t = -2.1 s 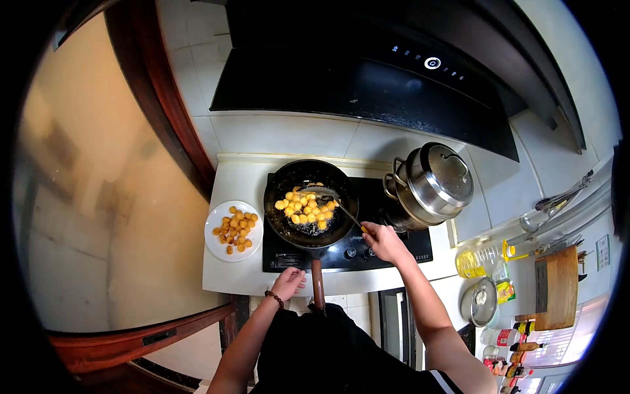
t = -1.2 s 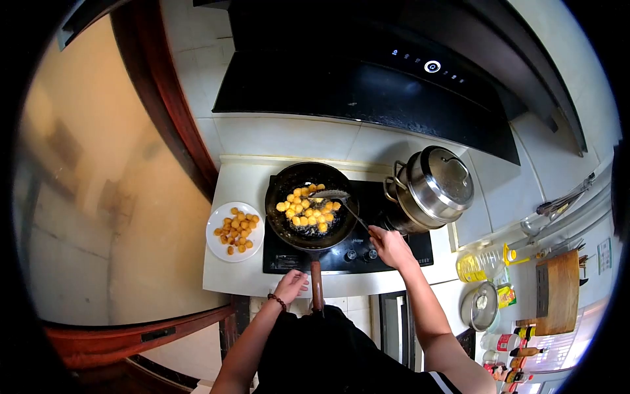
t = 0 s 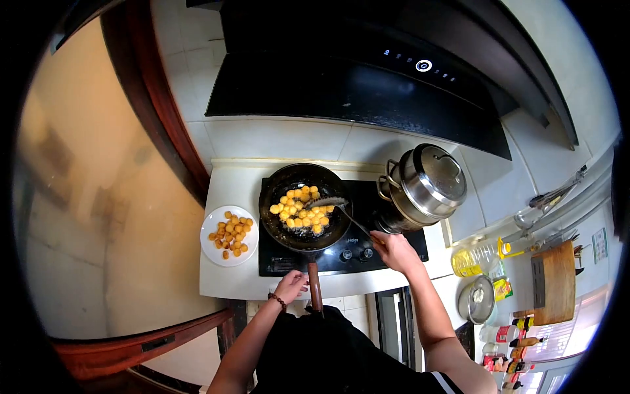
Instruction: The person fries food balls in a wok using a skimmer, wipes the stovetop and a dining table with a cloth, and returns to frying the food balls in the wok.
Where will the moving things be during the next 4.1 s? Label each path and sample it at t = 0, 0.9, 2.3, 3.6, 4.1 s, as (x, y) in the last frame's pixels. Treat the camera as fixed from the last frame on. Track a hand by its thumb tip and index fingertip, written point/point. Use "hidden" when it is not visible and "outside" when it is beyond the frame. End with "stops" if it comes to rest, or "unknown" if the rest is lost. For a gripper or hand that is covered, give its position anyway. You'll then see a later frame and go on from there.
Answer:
metal skimmer with yellow handle: (339, 205) (335, 209) (341, 198) (328, 187) (336, 189)
left hand: (306, 273)/(305, 276) (302, 275)/(302, 277) (300, 280)/(301, 280) (296, 279)/(297, 280) (293, 277)/(294, 277)
right hand: (377, 242)/(374, 231) (361, 255)/(364, 244) (376, 233)/(373, 223) (369, 210)/(364, 202) (362, 229)/(362, 219)

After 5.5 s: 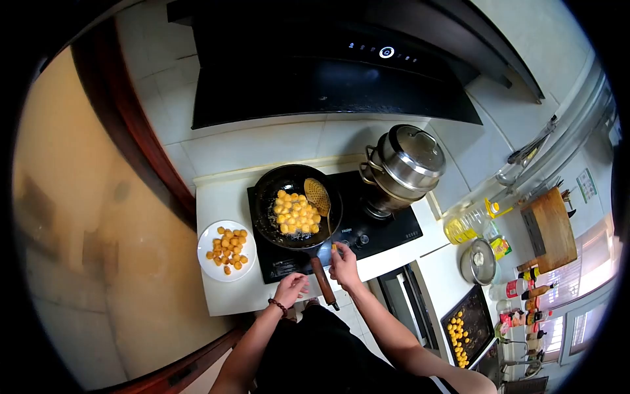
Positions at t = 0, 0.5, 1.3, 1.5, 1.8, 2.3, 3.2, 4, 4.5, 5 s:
metal skimmer with yellow handle: (324, 209) (298, 189) (309, 192) (316, 192) (335, 208) (340, 222) (343, 194) (338, 207) (448, 276) (480, 283)
left hand: (305, 276)/(306, 277) (291, 273)/(293, 274) (296, 273)/(298, 274) (297, 274)/(299, 275) (299, 274)/(301, 275) (310, 269)/(312, 272) (304, 285)/(305, 282) (334, 270)/(336, 266) (426, 329)/(427, 323) (459, 314)/(457, 310)
right hand: (333, 248)/(333, 242) (334, 217)/(329, 207) (343, 226)/(339, 216) (351, 231)/(348, 220) (385, 233)/(379, 223) (389, 228)/(379, 224) (378, 237)/(374, 224) (356, 267)/(357, 255) (429, 324)/(436, 320) (463, 315)/(470, 312)

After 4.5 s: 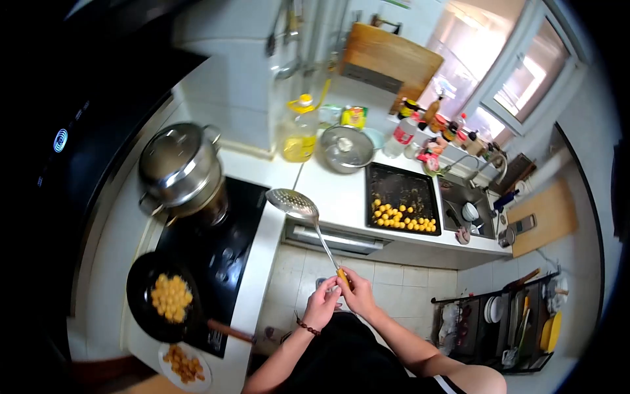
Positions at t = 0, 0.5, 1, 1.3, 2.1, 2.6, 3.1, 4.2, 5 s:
metal skimmer with yellow handle: (310, 217) (360, 170) (346, 168) stops
left hand: (340, 287)/(338, 276) (370, 215)/(366, 213) (352, 205)/(348, 205) (338, 201)/(334, 201) (343, 167)/(356, 172) (391, 215)/(390, 215) (413, 239)/(408, 237) (245, 345)/(244, 339) (229, 338)/(229, 336)
right hand: (338, 278)/(342, 266) (374, 214)/(379, 204) (354, 205)/(358, 197) (341, 199)/(347, 192) (357, 172)/(359, 158) (417, 209)/(403, 206) (440, 241)/(428, 237) (252, 335)/(247, 327) (226, 326)/(221, 313)

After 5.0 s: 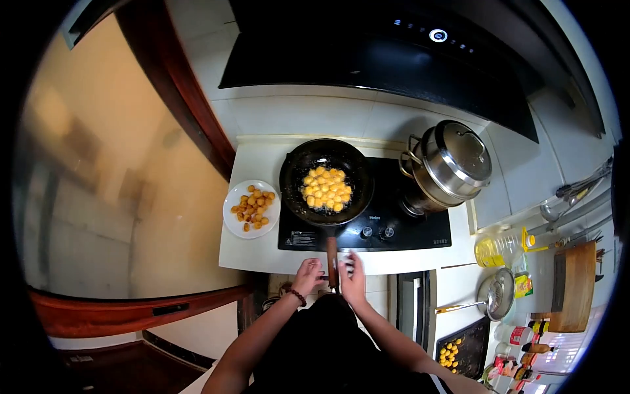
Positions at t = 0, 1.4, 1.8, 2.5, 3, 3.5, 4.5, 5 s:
metal skimmer with yellow handle: (486, 301) (486, 301) (486, 301) (486, 301) (486, 301) (506, 314) (479, 298) (408, 233)
left hand: (319, 261)/(317, 258) (304, 300)/(306, 298) (372, 325)/(373, 322) (455, 311)/(456, 306) (446, 312)/(445, 309) (475, 340)/(476, 339) (450, 332)/(457, 328) (327, 294)/(331, 290)
right hand: (341, 261)/(349, 250) (340, 318)/(339, 318) (399, 341)/(399, 335) (450, 364)/(450, 364) (454, 354)/(452, 353) (476, 346)/(481, 344) (469, 356)/(468, 352) (418, 312)/(416, 307)

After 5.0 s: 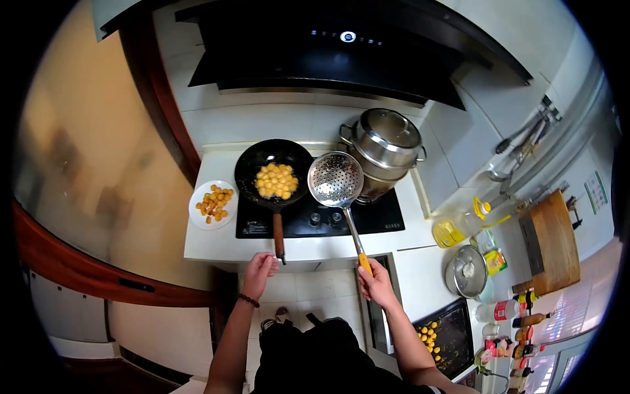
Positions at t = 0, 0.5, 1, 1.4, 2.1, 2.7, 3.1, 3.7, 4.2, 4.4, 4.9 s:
metal skimmer with yellow handle: (344, 201) (326, 173) (314, 160) (309, 154) (301, 158) (296, 159) (299, 154) (293, 157) (304, 157) (309, 165) (301, 171)
left hand: (269, 255)/(275, 253) (277, 229)/(276, 232) (278, 230)/(276, 232) stops
right hand: (360, 266)/(357, 264) (343, 218)/(343, 217) (335, 190)/(338, 187) (330, 179)/(333, 175) (326, 180)/(330, 177) (319, 178)/(322, 174) (322, 175)/(324, 169) (313, 177)/(316, 171) (321, 179)/(324, 173) (320, 193)/(326, 188) (309, 196)/(314, 191)

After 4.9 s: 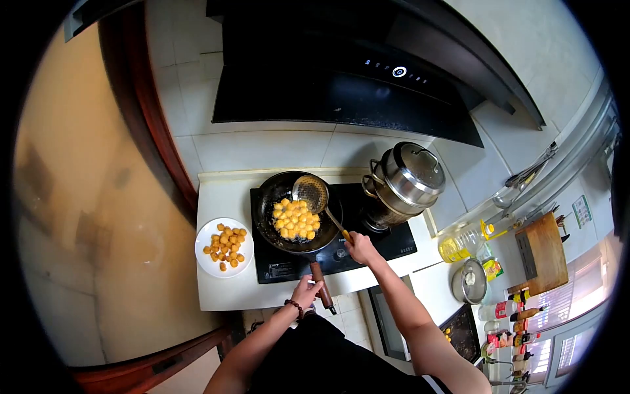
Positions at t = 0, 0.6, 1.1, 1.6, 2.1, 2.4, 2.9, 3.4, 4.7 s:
metal skimmer with yellow handle: (322, 206) (327, 203) (328, 199) (318, 202) (323, 200) (319, 206) (319, 213) (315, 241) (319, 195)
right hand: (346, 240)/(350, 234) (351, 235)/(352, 236) (355, 234)/(358, 226) (349, 239)/(351, 229) (353, 239)/(354, 229) (350, 243)/(353, 232) (362, 252)/(363, 241) (364, 267)/(364, 260) (369, 216)/(358, 202)

